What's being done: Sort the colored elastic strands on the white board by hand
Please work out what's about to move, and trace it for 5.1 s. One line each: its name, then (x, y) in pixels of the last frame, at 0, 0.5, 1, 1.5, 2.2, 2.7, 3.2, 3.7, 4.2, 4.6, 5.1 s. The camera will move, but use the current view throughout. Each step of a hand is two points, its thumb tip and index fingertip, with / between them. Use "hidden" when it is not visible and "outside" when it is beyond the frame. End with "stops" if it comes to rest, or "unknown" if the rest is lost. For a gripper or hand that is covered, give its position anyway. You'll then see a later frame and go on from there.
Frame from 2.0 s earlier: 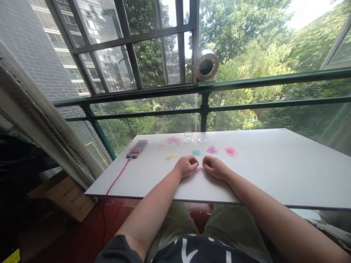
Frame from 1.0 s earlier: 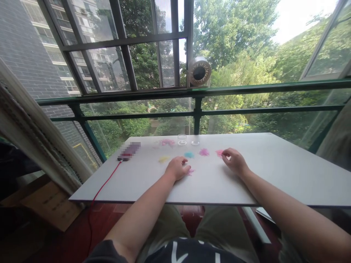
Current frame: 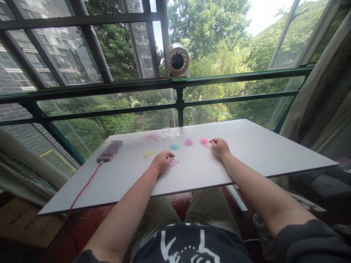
right hand: (212, 142)/(209, 143) (186, 164)/(183, 159) (182, 157)/(181, 159) (181, 156)/(180, 157) (181, 158)/(179, 160) (181, 158)/(179, 159) (180, 160)/(180, 161) (182, 159)/(180, 160) stops

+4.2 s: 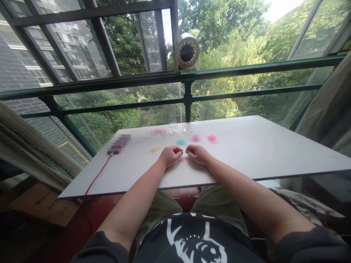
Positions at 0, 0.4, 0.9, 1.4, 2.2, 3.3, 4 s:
left hand: (182, 153)/(183, 153) (182, 153)/(182, 153) (182, 153)/(182, 153) (182, 153)/(182, 154) (173, 151)/(176, 152) (178, 154)/(178, 154) (182, 153)/(184, 153)

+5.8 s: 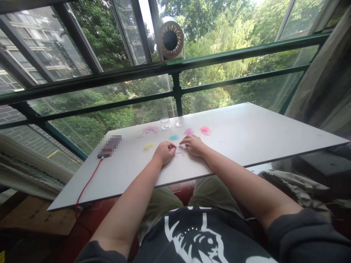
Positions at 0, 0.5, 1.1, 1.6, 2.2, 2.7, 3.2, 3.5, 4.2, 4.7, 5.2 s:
pink elastic strand: hidden hidden hidden (181, 148) (182, 147) (205, 130) (208, 130) hidden hidden hidden hidden
right hand: (186, 145)/(180, 145) (186, 146)/(181, 147) (187, 145)/(180, 147) (184, 147)/(181, 146) (183, 147)/(182, 148) (206, 131)/(205, 131) (210, 132)/(209, 132) (214, 132)/(209, 131) (183, 149)/(181, 146) (183, 145)/(182, 146) (181, 141)/(180, 143)

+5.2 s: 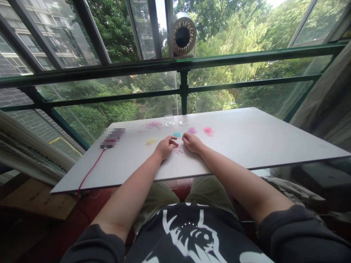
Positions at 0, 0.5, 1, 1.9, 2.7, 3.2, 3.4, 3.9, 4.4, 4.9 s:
purple elastic strand: hidden hidden hidden hidden (179, 145) (180, 144) (181, 143) (186, 136) hidden hidden
left hand: (172, 146)/(177, 139) (176, 144)/(177, 143) (177, 144)/(178, 145) (177, 144)/(179, 145) (178, 146)/(179, 145) stops
right hand: (183, 139)/(182, 141) (182, 142)/(180, 143) (182, 146)/(179, 143) (180, 146)/(179, 146) (182, 146)/(180, 147) (182, 144)/(180, 146) (183, 143)/(181, 145) (186, 136)/(187, 138) (182, 143)/(182, 143) (181, 145)/(181, 144)

